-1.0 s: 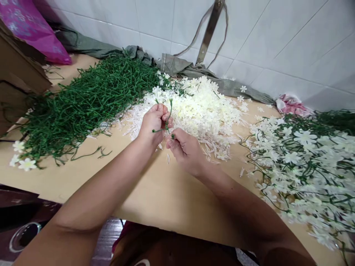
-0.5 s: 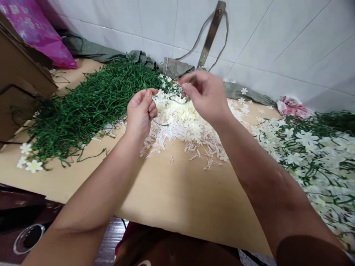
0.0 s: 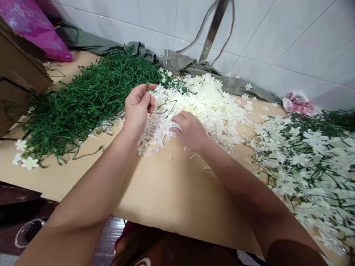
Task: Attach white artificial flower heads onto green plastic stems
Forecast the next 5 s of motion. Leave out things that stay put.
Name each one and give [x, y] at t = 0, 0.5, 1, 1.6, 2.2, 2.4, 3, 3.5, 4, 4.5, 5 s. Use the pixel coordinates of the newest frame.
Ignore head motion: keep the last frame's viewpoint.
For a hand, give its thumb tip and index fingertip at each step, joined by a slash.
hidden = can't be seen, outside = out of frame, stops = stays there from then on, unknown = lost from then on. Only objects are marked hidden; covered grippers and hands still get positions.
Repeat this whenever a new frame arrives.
green branched plastic stem: [149, 102] [167, 111] [179, 119] [174, 117] [163, 114] [166, 113] [176, 122] [177, 122] [178, 126] [178, 125] [181, 124]
small white flower head: hidden hidden hidden hidden hidden [171, 115] [187, 121] [188, 122] [190, 126] [189, 123] [190, 121]
left hand: [151, 90]/[156, 89] [173, 113]/[175, 112] [187, 122]/[185, 123] [183, 117]/[179, 121] [167, 117]/[166, 118] [173, 115]/[170, 117] [189, 124]/[184, 121] [192, 124]/[182, 122] [192, 127]/[183, 125] [190, 124]/[182, 124] [194, 121]/[186, 127]
right hand: [174, 127]/[173, 124] [194, 125]/[192, 127] [191, 125]/[189, 126] [191, 122]/[189, 126] [190, 124]/[187, 127] [192, 122]/[189, 125] [193, 124]/[192, 129] [191, 124]/[191, 128] [182, 128]/[184, 126] [187, 123]/[189, 129] [191, 122]/[198, 131]

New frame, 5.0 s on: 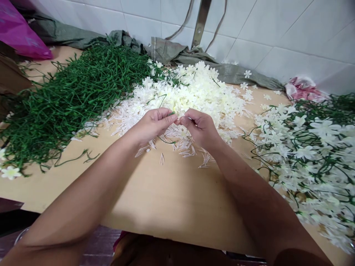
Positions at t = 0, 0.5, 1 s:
green branched plastic stem: [168, 121] [169, 128] [170, 128]
left hand: [182, 117]/[175, 124] [185, 119]/[170, 130] [189, 119]/[169, 130]

